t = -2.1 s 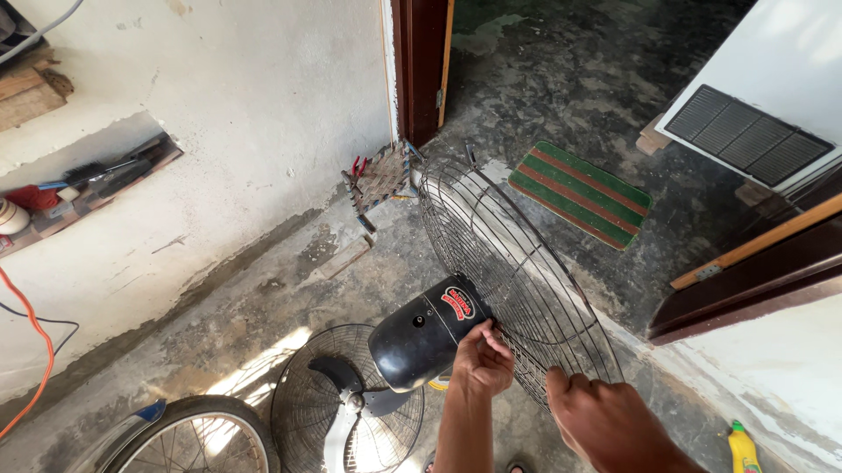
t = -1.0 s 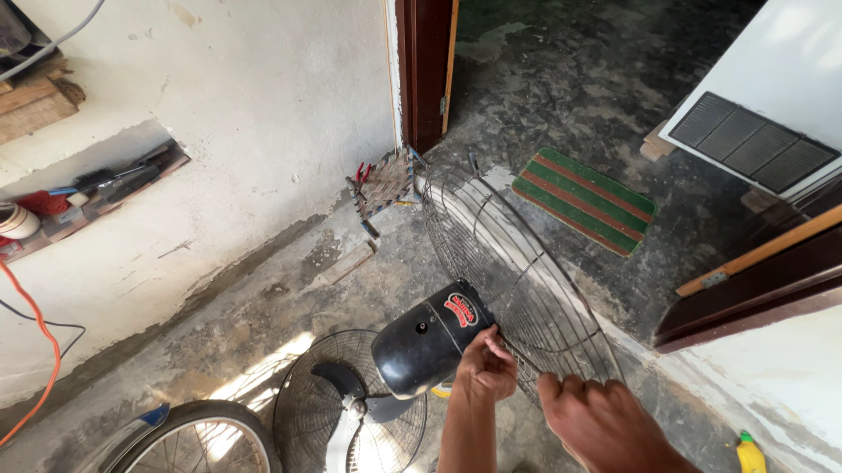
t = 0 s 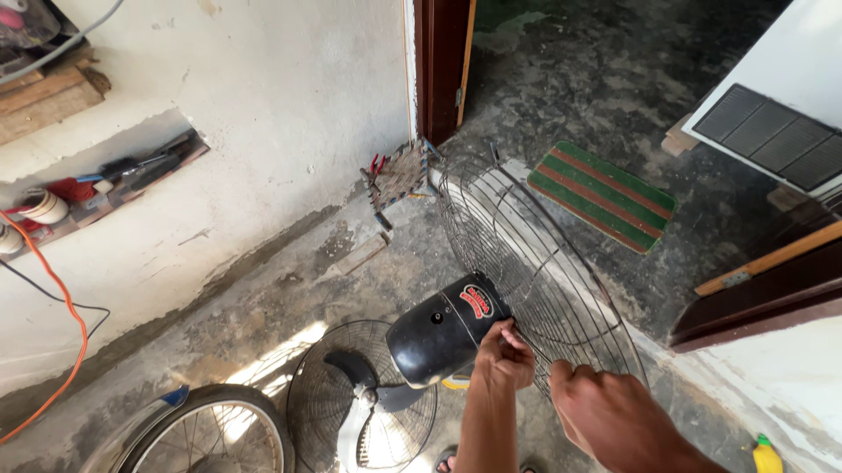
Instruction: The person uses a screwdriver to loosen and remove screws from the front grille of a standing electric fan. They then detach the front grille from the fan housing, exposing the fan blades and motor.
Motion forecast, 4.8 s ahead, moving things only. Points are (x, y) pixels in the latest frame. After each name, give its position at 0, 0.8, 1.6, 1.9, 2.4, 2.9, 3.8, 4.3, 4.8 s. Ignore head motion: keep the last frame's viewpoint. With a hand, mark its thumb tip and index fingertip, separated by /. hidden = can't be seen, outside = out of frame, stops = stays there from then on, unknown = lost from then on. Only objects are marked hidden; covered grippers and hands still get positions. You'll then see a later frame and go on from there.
yellow and black screwdriver: (545, 357) (546, 352) (540, 346) (541, 348) (537, 341) (537, 344) (540, 356) (544, 357) (534, 344)
left hand: (510, 317)/(506, 328) (500, 330)/(505, 330) (506, 322)/(467, 284) (505, 324)/(467, 284) (507, 320)/(466, 284) (503, 318)/(465, 284) (509, 319)/(505, 317) (512, 323)/(505, 313) (493, 321)/(464, 271)
right hand: (581, 394)/(575, 383) (586, 380)/(580, 369) (565, 383)/(557, 349) (565, 379)/(560, 354) (561, 371)/(564, 362) (580, 380)/(565, 359) (575, 383)/(568, 366) (577, 385)/(573, 370) (558, 366)/(562, 358)

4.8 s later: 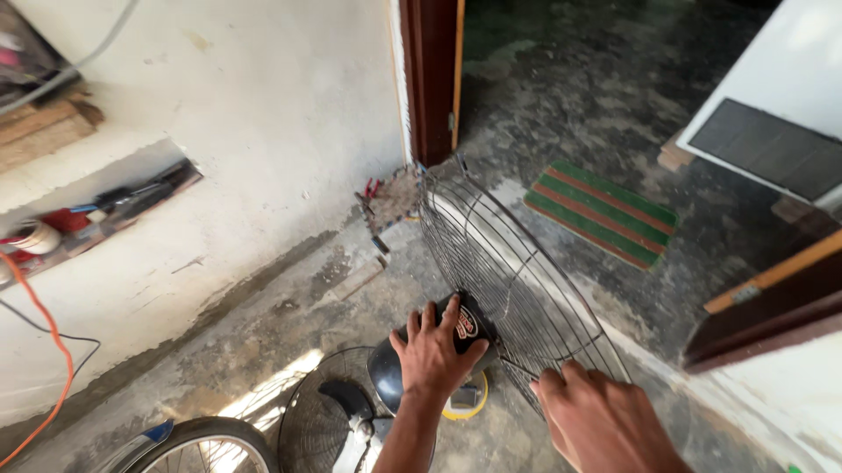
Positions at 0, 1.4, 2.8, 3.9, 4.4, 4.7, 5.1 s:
black standing fan with wire grille: (468, 319) (461, 315) (454, 316) (442, 333) (439, 345) (439, 348) (445, 351)
yellow and black screwdriver: (528, 373) (551, 323) (476, 333) (458, 327) stops
left hand: (486, 348)/(453, 294) (492, 329)/(435, 298) (369, 284)/(300, 249) (352, 366)/(287, 367) (372, 451)/(309, 451) outside outside
right hand: (555, 397)/(559, 388) (533, 324)/(546, 320) (439, 359)/(488, 302) (444, 383)/(462, 303) (458, 387)/(447, 304) (461, 388)/(440, 305) (468, 388)/(439, 308)

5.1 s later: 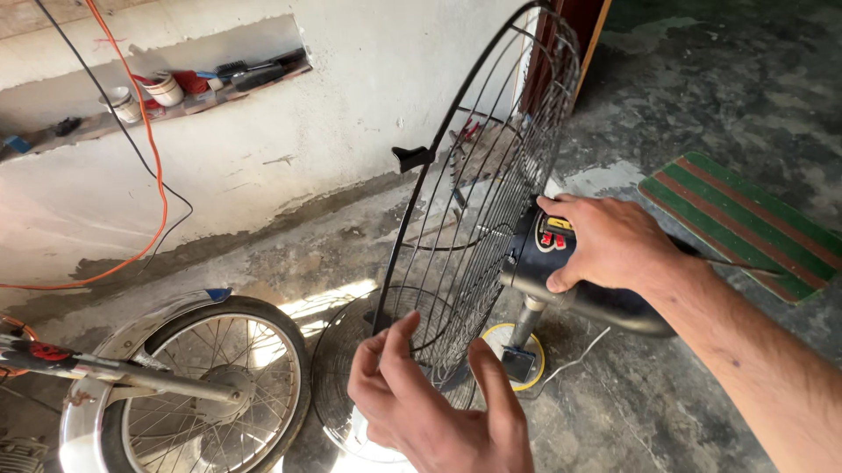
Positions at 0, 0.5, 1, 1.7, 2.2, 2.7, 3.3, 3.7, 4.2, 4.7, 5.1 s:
black standing fan with wire grille: (542, 239) (546, 241) (537, 228) (558, 233) (556, 234) (556, 234) (559, 240) (571, 237) (573, 239) stops
yellow and black screwdriver: (563, 225) (562, 224) (566, 256) (537, 298) (533, 294) (595, 275) (618, 400) (585, 372) (558, 379) (561, 345) (559, 309)
left hand: (471, 350)/(404, 321) (523, 430)/(482, 401) (412, 289)/(412, 276) (511, 238)/(515, 242) (508, 245)/(511, 253) (509, 250)/(505, 257) (473, 255)/(496, 252) (516, 254)/(526, 257) (529, 276)/(528, 257) (525, 273)/(524, 255) (521, 274)/(519, 261)
right hand: (557, 296)/(542, 197) (570, 293)/(538, 199) (560, 285)/(546, 233) (526, 309)/(533, 271) (527, 297)/(534, 268) (567, 255)/(594, 288) (636, 394)/(614, 374) (617, 405)/(606, 378) (568, 410)/(576, 378) (542, 370)/(562, 353) (558, 345)/(571, 336)

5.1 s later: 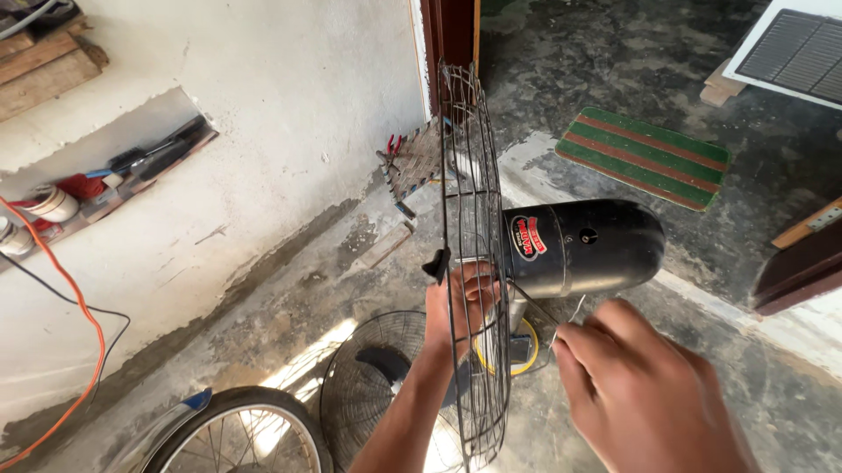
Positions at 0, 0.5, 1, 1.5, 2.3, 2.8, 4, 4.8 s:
yellow and black screwdriver: (550, 319) (541, 328) (547, 327) (545, 323) (543, 326) (541, 327) (526, 310) (528, 301)
left hand: (494, 285)/(487, 273) (479, 279)/(486, 276) (469, 272)/(488, 276) (488, 282)/(495, 274) (485, 285)/(494, 276) (490, 284)/(496, 272) (487, 281)/(496, 276) (483, 276)/(495, 295)
right hand: (563, 354)/(569, 339) (553, 361)/(561, 339) (566, 367)/(566, 349) (564, 370)/(560, 339) (576, 368)/(558, 340) (573, 370)/(560, 341) (564, 359)/(555, 346) (563, 345)/(547, 309)

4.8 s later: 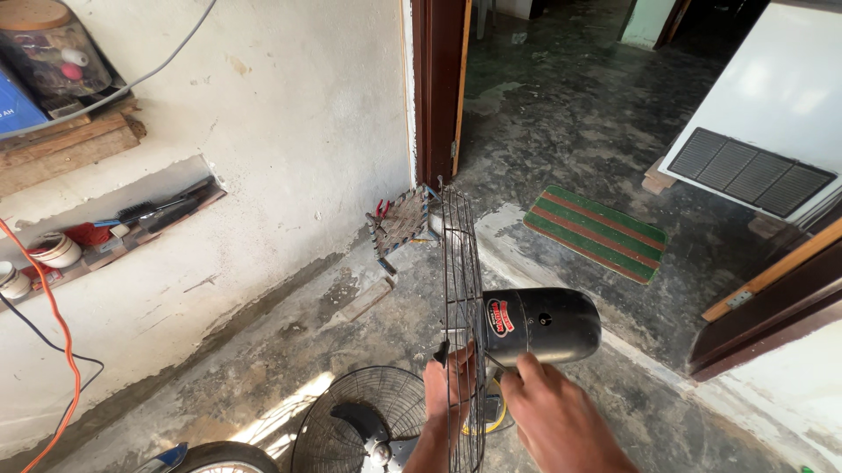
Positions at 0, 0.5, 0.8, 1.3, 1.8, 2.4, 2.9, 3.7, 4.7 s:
right hand: (528, 406)/(516, 375) (525, 421)/(515, 388) (520, 427)/(516, 397) (521, 418)/(513, 391) (520, 429)/(524, 405) (525, 420)/(511, 394) (530, 413)/(509, 380) (527, 414)/(510, 385) (542, 419)/(517, 383)

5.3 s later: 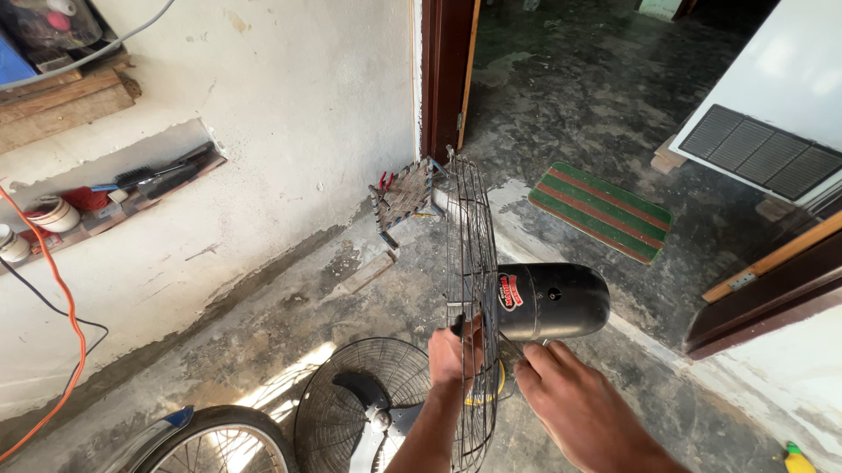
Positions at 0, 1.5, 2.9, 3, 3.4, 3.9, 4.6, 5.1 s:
yellow and black screwdriver: (516, 348) (515, 347) (517, 342) (521, 342) (523, 343) (515, 343) (584, 353) (523, 315)
right hand: (547, 389)/(528, 361) (537, 398)/(533, 373) (554, 378)/(534, 353) (553, 382)/(532, 350) (557, 379)/(534, 353) (556, 378)/(535, 358) (578, 364)/(578, 350) (508, 342)/(511, 333)

